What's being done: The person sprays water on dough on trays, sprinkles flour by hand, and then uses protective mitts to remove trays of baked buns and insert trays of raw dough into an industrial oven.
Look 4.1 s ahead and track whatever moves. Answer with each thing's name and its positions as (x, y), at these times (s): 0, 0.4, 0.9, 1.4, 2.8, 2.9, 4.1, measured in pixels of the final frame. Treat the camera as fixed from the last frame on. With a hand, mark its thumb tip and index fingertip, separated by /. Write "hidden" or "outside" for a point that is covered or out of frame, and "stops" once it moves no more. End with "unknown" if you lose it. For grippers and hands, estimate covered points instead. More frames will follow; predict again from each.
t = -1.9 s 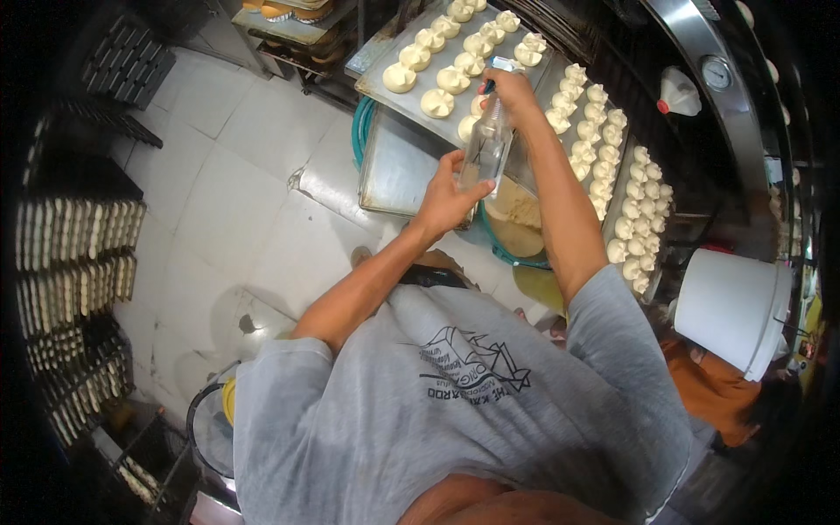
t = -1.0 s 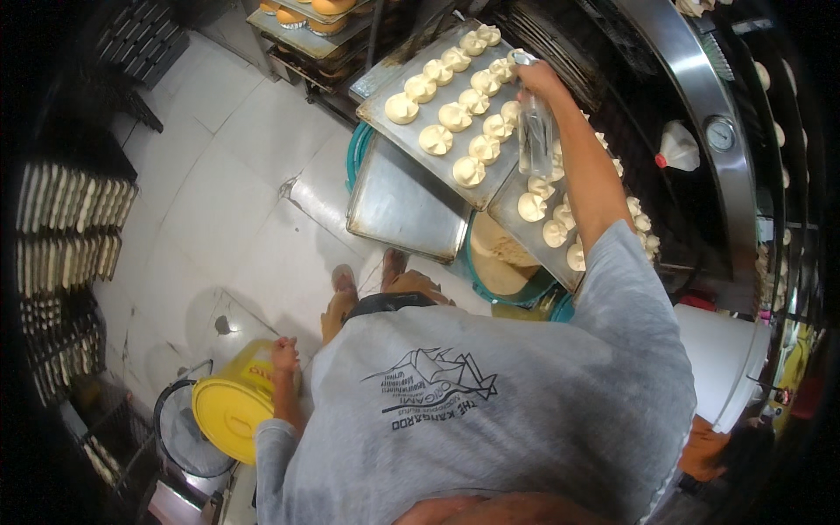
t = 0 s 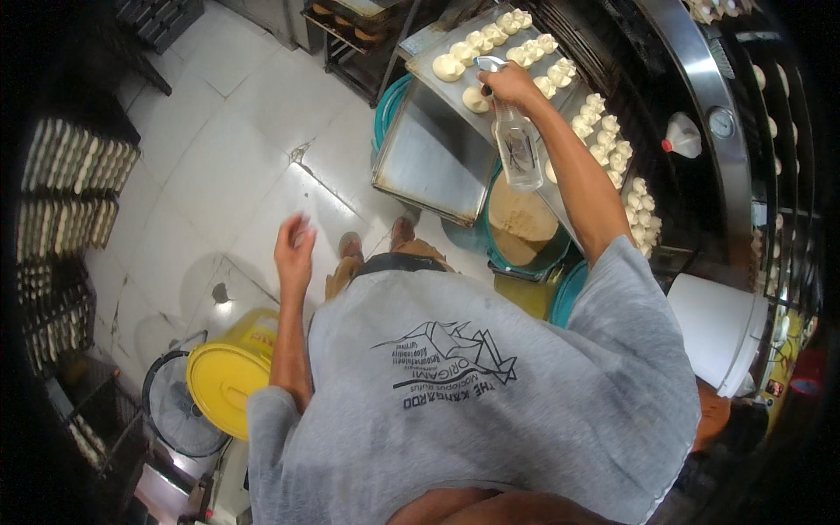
clear plastic spray bottle: (516, 138) (512, 152) (529, 237) (540, 192) (581, 227) (575, 240) (596, 179)
left hand: (311, 230)/(301, 216) (533, 440)/(608, 436) (468, 286)/(499, 222) (343, 231)/(337, 207) (331, 232)/(325, 221) (332, 232)/(327, 220) (344, 250)/(336, 243)
right hand: (481, 73)/(488, 82) (482, 94)/(489, 101) (523, 169)/(528, 177) (544, 125)/(545, 137) (585, 163)/(582, 173) (581, 178)/(578, 189) (599, 126)/(597, 136)

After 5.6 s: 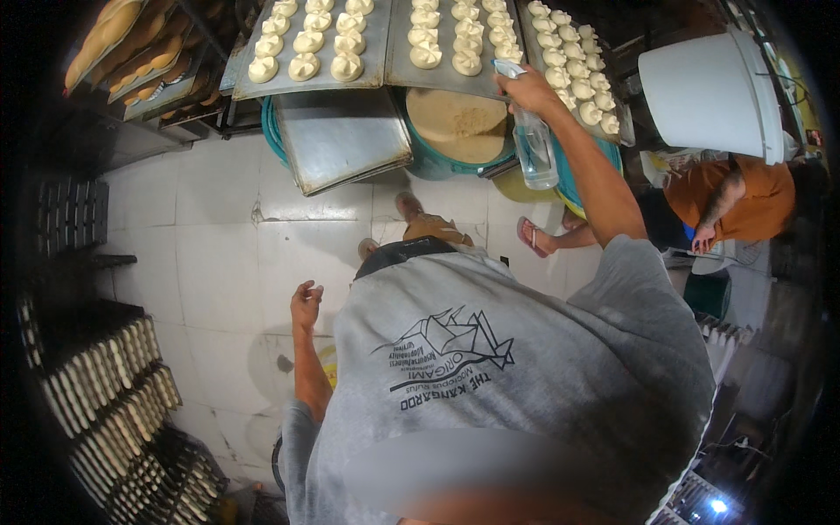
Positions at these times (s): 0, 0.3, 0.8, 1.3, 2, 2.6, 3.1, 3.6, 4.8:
clear plastic spray bottle: (533, 139) (554, 147) (557, 104) (549, 58) (587, 81) (608, 163) (609, 177) (610, 123) (620, 126)
left hand: (320, 288)/(314, 283) (322, 278)/(316, 274) (338, 262)/(330, 260) (348, 263)/(340, 262) (350, 248)/(341, 247) (350, 275)/(343, 273) (350, 257)/(342, 254) (370, 249)/(360, 248) (372, 251)/(363, 250)
right hand: (497, 76)/(506, 87) (526, 86)/(536, 98) (524, 49)/(533, 67) (513, 10)/(521, 22) (564, 32)/(565, 40) (583, 103)/(587, 121) (601, 123)/(601, 137) (592, 69)/(594, 85) (604, 78)/(612, 87)

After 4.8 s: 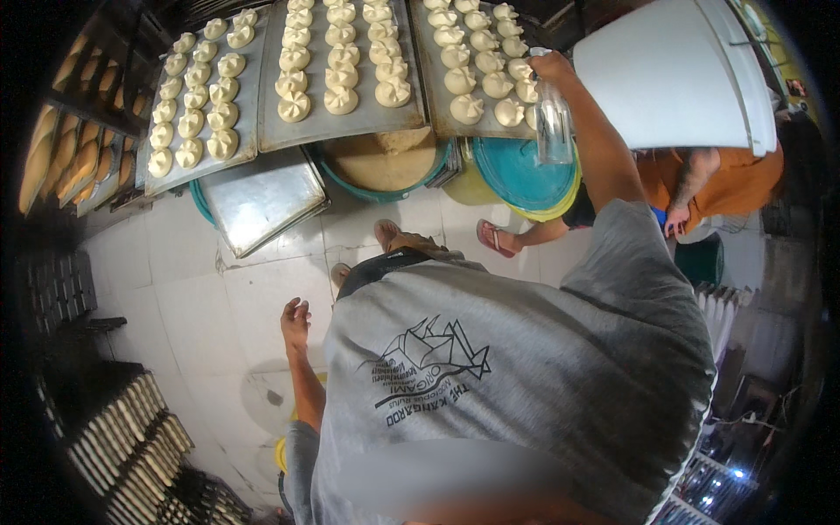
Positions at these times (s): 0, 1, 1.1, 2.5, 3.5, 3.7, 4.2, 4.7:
clear plastic spray bottle: (551, 117) (557, 207) (557, 206) (555, 29) (554, 16) (554, 16) (554, 16) hidden
cut plastic jug scoop of flour: hidden hidden hidden outside outside outside (364, 33) (266, 161)
left hand: (305, 302)/(300, 299) (296, 313)/(293, 309) (296, 313)/(293, 310) (297, 290)/(293, 293) outside outside (311, 2)/outside (164, 250)/(162, 236)
right hand: (525, 63)/(539, 70) (550, 141)/(559, 149) (549, 141)/(558, 149) outside/(557, 8) (463, 52)/(465, 41) (477, 82)/(475, 77) (427, 15)/(418, 7) (206, 227)/(193, 211)

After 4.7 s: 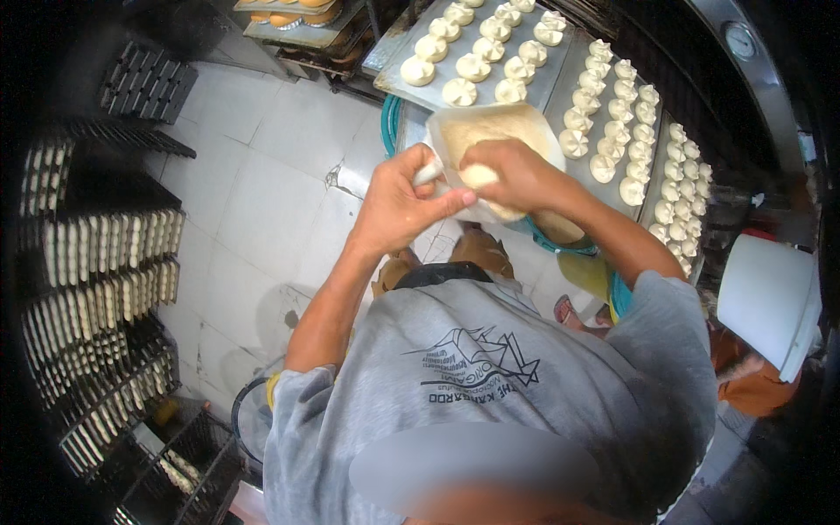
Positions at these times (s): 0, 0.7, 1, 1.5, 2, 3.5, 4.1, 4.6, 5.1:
cut plastic jug scoop of flour: (496, 152) (349, 154) (334, 158) (316, 155) (309, 156) (312, 144) (377, 153) (405, 151) (353, 156)
left hand: (478, 198)/(461, 173) (321, 172)/(311, 163) (307, 169)/(299, 160) (297, 161)/(286, 153) (295, 158)/(286, 156) (290, 155)/(287, 158) (355, 177)/(335, 145) (375, 183)/(360, 164) (341, 181)/(326, 166)
right hand: (478, 191)/(468, 164) (451, 11)/(441, 30) (464, 2)/(456, 20) outside outside outside (369, 155)/(354, 133) (462, 50)/(458, 73) (520, 33)/(506, 52)

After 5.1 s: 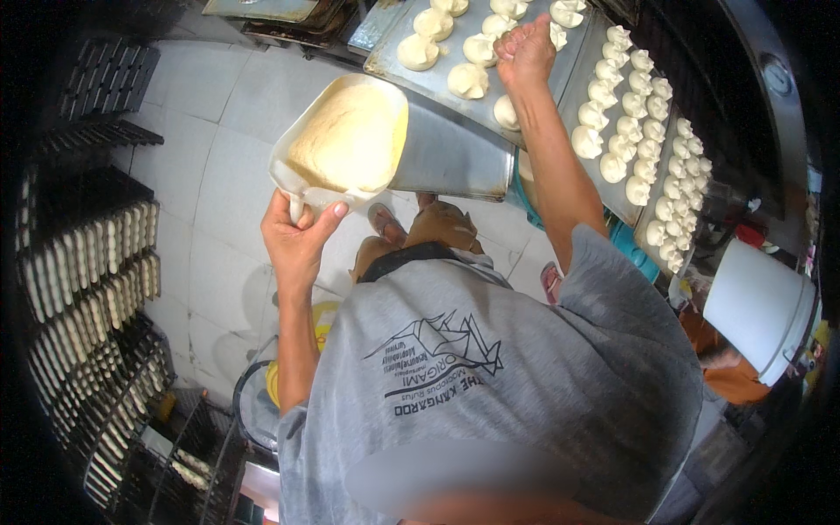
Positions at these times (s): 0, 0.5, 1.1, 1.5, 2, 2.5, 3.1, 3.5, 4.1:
cut plastic jug scoop of flour: (341, 143) (334, 130) (327, 121) (320, 123) (332, 110) (340, 113) (415, 155) (447, 173) (393, 159)
left hand: (343, 202)/(320, 181) (334, 191)/(306, 170) (322, 184)/(297, 168) (307, 190)/(286, 175) (323, 169)/(298, 161) (331, 183)/(301, 163) (406, 229)/(382, 183) (448, 237)/(428, 203) (393, 220)/(365, 194)
right hand: (547, 16)/(529, 36) outside/(541, 8) outside outside/(626, 1) outside/(612, 3) (599, 7)/(584, 14) (413, 190)/(381, 162) (499, 94)/(487, 109) (588, 63)/(569, 79)

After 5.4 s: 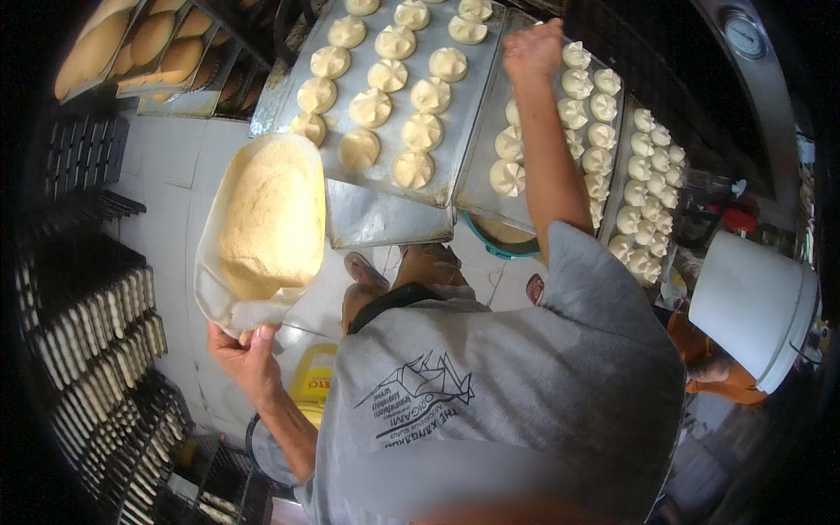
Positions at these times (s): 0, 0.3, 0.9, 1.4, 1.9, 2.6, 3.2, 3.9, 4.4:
cut plastic jug scoop of flour: (262, 231) (286, 206) (326, 185) (363, 216) (443, 284) (372, 252) (365, 234) (381, 201) (383, 186)
left hand: (260, 323)/(236, 295) (278, 309)/(247, 278) (312, 293)/(273, 259) (353, 313)/(313, 266) (439, 338)/(412, 312) (373, 321)/(338, 290) (367, 312)/(326, 282) (380, 289)/(334, 255) (380, 288)/(326, 251)
right hand: (558, 23)/(540, 38) (604, 18)/(589, 26) (596, 35)/(586, 51) (576, 54)/(547, 59) (423, 273)/(417, 242) (572, 125)/(555, 145) (588, 84)/(568, 104) (597, 53)/(586, 72) (630, 49)/(626, 65)

